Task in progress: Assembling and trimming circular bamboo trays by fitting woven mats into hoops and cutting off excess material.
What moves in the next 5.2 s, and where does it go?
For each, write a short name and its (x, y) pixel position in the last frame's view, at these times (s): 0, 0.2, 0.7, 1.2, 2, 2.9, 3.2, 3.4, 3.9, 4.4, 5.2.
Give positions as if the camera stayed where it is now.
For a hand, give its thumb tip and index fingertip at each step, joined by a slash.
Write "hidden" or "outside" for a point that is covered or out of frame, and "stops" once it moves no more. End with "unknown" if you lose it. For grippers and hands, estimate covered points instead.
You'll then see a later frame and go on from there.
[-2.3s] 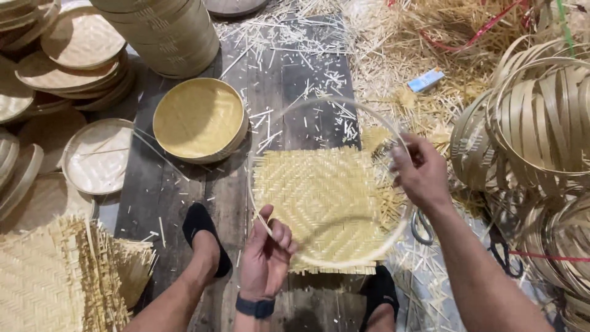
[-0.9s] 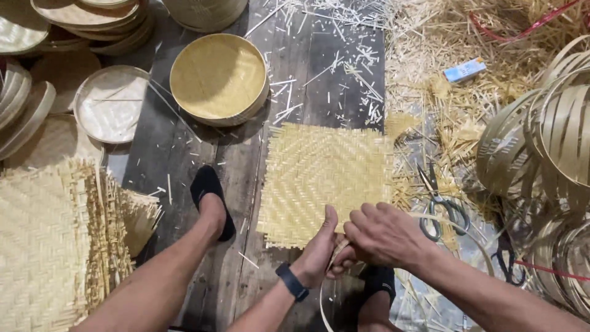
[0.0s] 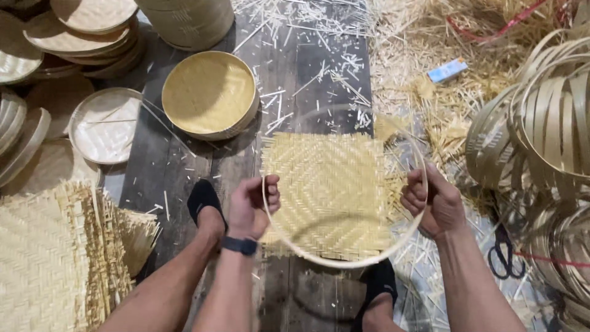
thin bamboo hoop: (345, 186) (347, 208) (338, 179) (324, 186) (327, 194) (321, 202) (329, 172) (327, 168) (325, 164) (327, 173) (320, 181)
yellow woven bamboo mat: (324, 195) (324, 195) (324, 195) (324, 195) (324, 195) (324, 195) (324, 173) (323, 170) (321, 167) (323, 173) (319, 178)
left hand: (252, 176)/(269, 181) (266, 169)/(275, 186) (253, 177)/(264, 191) (269, 192)/(265, 192) (274, 199)/(268, 197) (274, 202)/(268, 196) (325, 147)/(324, 139) (322, 142)/(322, 142) (326, 138)/(321, 147) (323, 142)/(315, 153) (247, 156)/(248, 162)
right hand: (429, 163)/(411, 178) (430, 158)/(427, 187) (417, 170)/(404, 185) (378, 187)/(381, 177) (377, 192)/(383, 190) (367, 203)/(375, 196) (299, 242)/(300, 211) (303, 235)/(303, 210) (337, 140)/(338, 149) (360, 151)/(357, 168) (407, 161)/(405, 154)

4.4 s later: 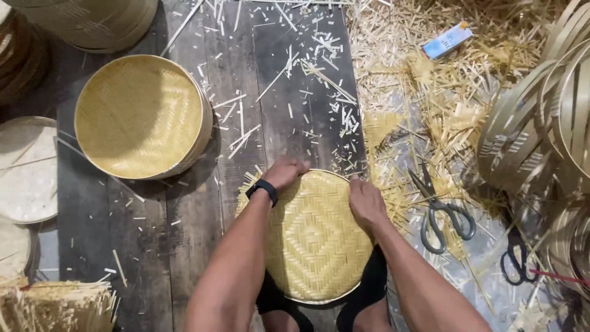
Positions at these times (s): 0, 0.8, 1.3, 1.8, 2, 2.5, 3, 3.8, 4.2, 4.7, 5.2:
thin bamboo hoop: (319, 237) (311, 261) (311, 261) (318, 268) (332, 260) (344, 288) (350, 261) (353, 263) (359, 267) (359, 272) (354, 261)
yellow woven bamboo mat: (314, 236) (310, 264) (310, 264) (317, 270) (331, 264) (346, 293) (355, 263) (358, 264) (364, 271) (364, 275) (358, 264)
round wooden mold: hidden hidden hidden hidden hidden (331, 262) (327, 243) (327, 247) (332, 250) (329, 252) (329, 246)
large gray-handled scissors: (439, 208) (439, 208) (439, 208) (439, 208) (439, 208) (439, 208) (434, 228) (391, 225) (393, 226) (394, 224) (405, 225)
left hand: (308, 165)/(299, 177) (213, 194)/(216, 198) (237, 229)/(238, 228) (244, 234)/(256, 241) (219, 250)/(234, 232) (295, 244)/(257, 229) (371, 269)/(314, 221) (371, 244)/(324, 212) (369, 264)/(341, 217) (363, 285)/(353, 229) (340, 291)/(358, 246)
right hand: (356, 175)/(354, 191) (420, 189)/(415, 177) (418, 272)/(417, 263) (386, 246)/(386, 243) (428, 244)/(413, 238) (422, 243)/(426, 233) (437, 254)/(443, 240) (389, 235)/(411, 227) (398, 236)/(414, 228) (400, 235)/(414, 223) (410, 236)/(419, 229)

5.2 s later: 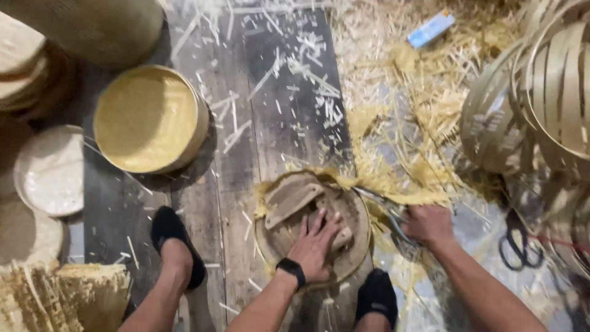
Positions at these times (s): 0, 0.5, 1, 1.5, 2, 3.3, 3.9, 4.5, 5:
large gray-handled scissors: (388, 208) (381, 206) (364, 200) (364, 199) (382, 215) (378, 234) (371, 218) (393, 216) (379, 207)
left hand: (322, 269)/(339, 227) (348, 244)/(308, 214) (342, 263)/(321, 217) (315, 260)/(325, 230) (314, 268)/(324, 232) (335, 261)/(321, 214) (356, 234)/(312, 213) (355, 256)/(323, 215) (341, 276)/(327, 227)
right hand: (396, 219)/(405, 214) (387, 217)/(398, 203) (383, 210)/(390, 192) (379, 210)/(388, 193) (393, 213)/(400, 209) (381, 245)/(401, 225) (383, 232)/(393, 213) (393, 219)/(403, 210) (383, 214)/(397, 204)

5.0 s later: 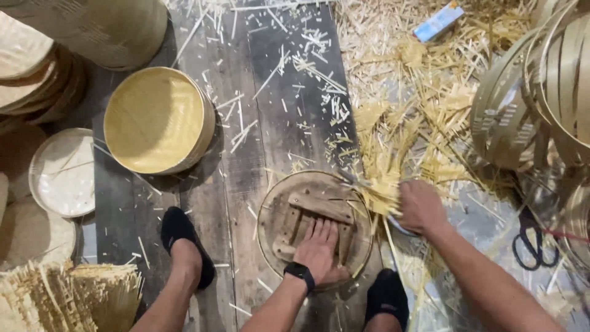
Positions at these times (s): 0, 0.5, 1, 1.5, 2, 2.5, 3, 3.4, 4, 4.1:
thin bamboo hoop: (315, 230) (316, 231) (315, 236) (320, 236) (314, 239) (319, 235) (320, 208) (312, 208) (262, 190) (273, 183)
yellow woven bamboo mat: hidden hidden hidden hidden hidden hidden hidden (308, 206) (262, 190) (273, 183)
round wooden mold: (315, 230) (316, 231) (316, 239) (316, 239) (316, 239) (320, 235) (321, 207) (332, 211) (346, 232) (337, 222)
large gray-handled scissors: (383, 201) (430, 206) (443, 209) stops
left hand: (346, 271)/(331, 222) (328, 282)/(333, 234) (342, 177)/(335, 177) (317, 176)/(309, 176) (263, 197)/(261, 199) (269, 253)/(271, 256) (306, 269)/(304, 265) (311, 252)/(289, 232) (182, 182)/(186, 175) (196, 179)/(201, 172)
right hand: (388, 208)/(403, 197) (425, 205)/(430, 213) (366, 233)/(372, 230) (371, 236)/(374, 246) (383, 248)/(378, 252) (370, 263)/(372, 259) (373, 249)/(376, 252) (339, 219)/(330, 198) (395, 259)/(375, 234) (395, 249)/(370, 237)

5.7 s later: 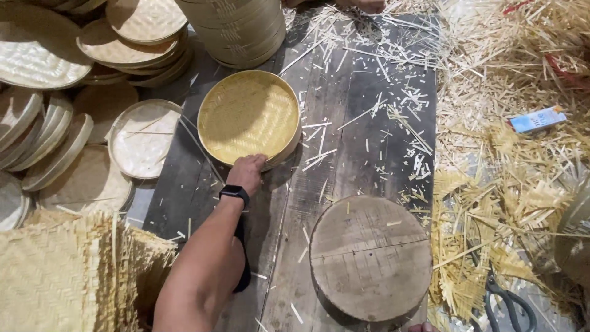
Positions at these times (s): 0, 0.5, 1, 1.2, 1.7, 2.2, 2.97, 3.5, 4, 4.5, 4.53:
yellow woven bamboo mat: (44, 281) (44, 281) (29, 329) outside (58, 309) outside (377, 257) (417, 258) (376, 254) (373, 248) (375, 247)
left hand: (257, 173)/(262, 155) outside/(253, 287) unknown

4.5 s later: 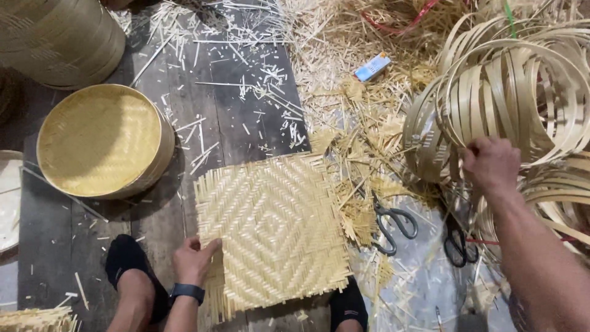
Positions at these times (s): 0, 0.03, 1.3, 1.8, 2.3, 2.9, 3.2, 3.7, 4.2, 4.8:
thin bamboo hoop: (516, 103) (516, 101) outside outside (284, 289) (270, 250) (250, 244) (274, 234) stops
left hand: (218, 242)/(204, 242) (219, 241)/(203, 241) (212, 330)/outside (197, 297)/outside (158, 270)/(178, 277) (158, 266)/(175, 293) (151, 279)/(171, 284) (216, 250)/(211, 249) (216, 245)/(212, 238) (218, 248)/(215, 244)
right hand: (464, 148)/(476, 145) (469, 148)/(476, 148) outside/(288, 297) (261, 313)/(278, 299) (374, 208)/(356, 232) (374, 209)/(366, 240) (342, 221)/(332, 225) (329, 219)/(331, 207) (328, 216)/(333, 210) (329, 220)/(333, 216)

